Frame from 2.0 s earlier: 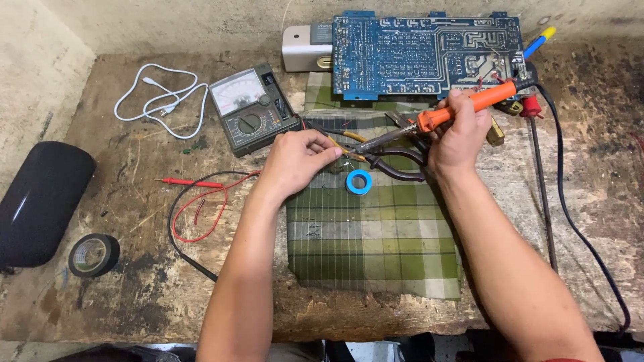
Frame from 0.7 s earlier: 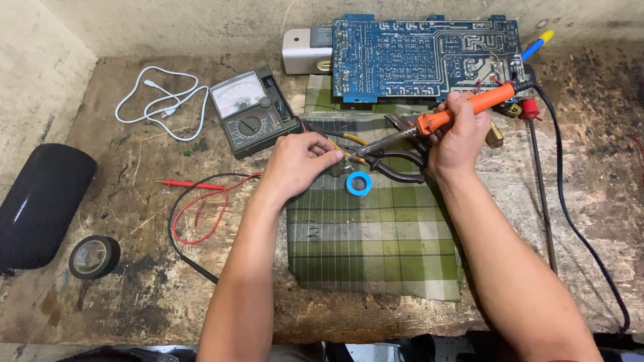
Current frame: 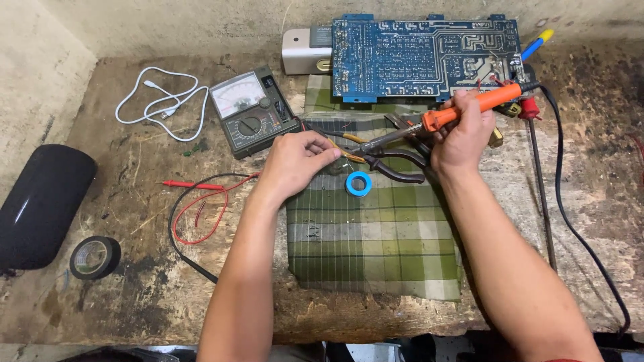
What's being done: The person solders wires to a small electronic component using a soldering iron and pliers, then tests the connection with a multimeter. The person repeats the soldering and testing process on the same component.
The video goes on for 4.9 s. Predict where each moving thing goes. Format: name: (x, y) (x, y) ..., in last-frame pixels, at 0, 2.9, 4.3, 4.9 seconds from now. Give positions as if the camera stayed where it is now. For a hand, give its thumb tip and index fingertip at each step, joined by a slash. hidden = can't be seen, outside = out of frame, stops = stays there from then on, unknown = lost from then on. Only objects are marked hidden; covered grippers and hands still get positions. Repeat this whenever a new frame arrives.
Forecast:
small yellow toroidal coil component: hidden (310, 114) (327, 142) (329, 147)
left hand: (335, 154)/(332, 149) (321, 117)/(307, 102) (324, 139)/(318, 140) (201, 182)/(181, 174)

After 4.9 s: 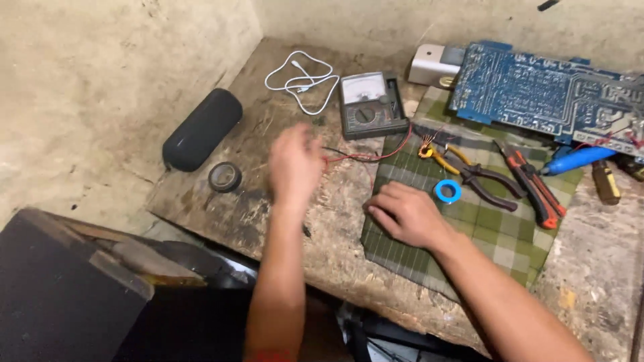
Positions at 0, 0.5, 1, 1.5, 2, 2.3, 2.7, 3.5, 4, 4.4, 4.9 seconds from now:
red multimeter probe: (306, 150) (306, 150) (380, 125) (558, 64) (377, 200) (389, 200) (432, 205) (488, 150) (486, 158) (476, 159) (477, 166)
black multimeter probe: (306, 230) (272, 214) (265, 216) (267, 256) (360, 283) (326, 194) (288, 182) (394, 124) (406, 139) (410, 136) (419, 142)
left hand: (323, 144)/(311, 134) (280, 209)/(274, 209) (278, 216)/(274, 212) (283, 233)/(275, 236) (364, 251)/(353, 258) (331, 168)/(327, 189) (290, 159)/(302, 178) (407, 122)/(408, 113) (421, 140)/(422, 134) (422, 141)/(423, 136) (429, 149)/(430, 144)
right hand: (370, 211)/(372, 211) (329, 176)/(332, 171) (286, 140)/(292, 135) (588, 40)/(596, 37) (385, 201)/(374, 195) (394, 204)/(388, 223) (448, 210)/(428, 165) (487, 142)/(486, 118) (461, 138)/(460, 125) (453, 144)/(452, 140) (455, 150)/(454, 152)

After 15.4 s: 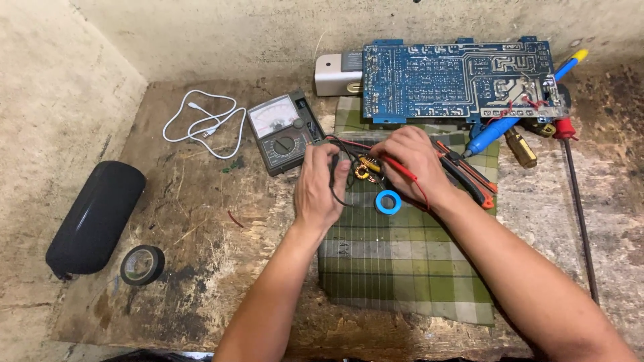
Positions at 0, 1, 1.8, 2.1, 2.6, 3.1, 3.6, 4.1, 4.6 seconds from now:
red multimeter probe: (396, 165) (397, 164) (397, 164) (398, 163) (412, 163) (402, 161) stops
left hand: (345, 163)/(339, 153) (352, 162)/(351, 156) (350, 165)/(343, 164) (352, 167)/(343, 165) stops

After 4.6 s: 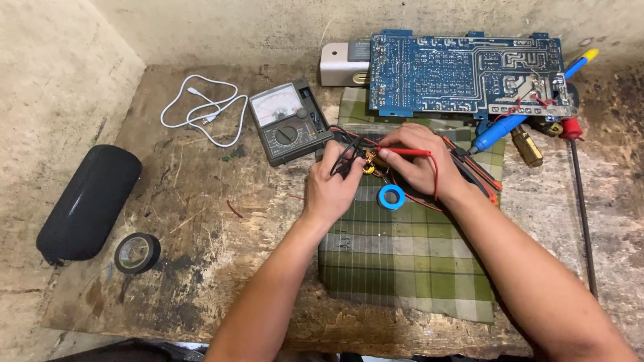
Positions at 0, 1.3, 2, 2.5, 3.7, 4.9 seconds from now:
black multimeter probe: (345, 164) (346, 164) (346, 163) (346, 163) (346, 163) (327, 154)
left hand: (358, 162)/(350, 162) (357, 162)/(349, 163) (357, 162)/(349, 164) (357, 162)/(349, 164) (359, 163)/(349, 163) (335, 148)/(341, 138)
right hand: (379, 153)/(381, 145) (385, 151)/(385, 146) (388, 150)/(389, 146) (389, 151)/(390, 149) (391, 152)/(392, 152) (420, 142)/(403, 128)

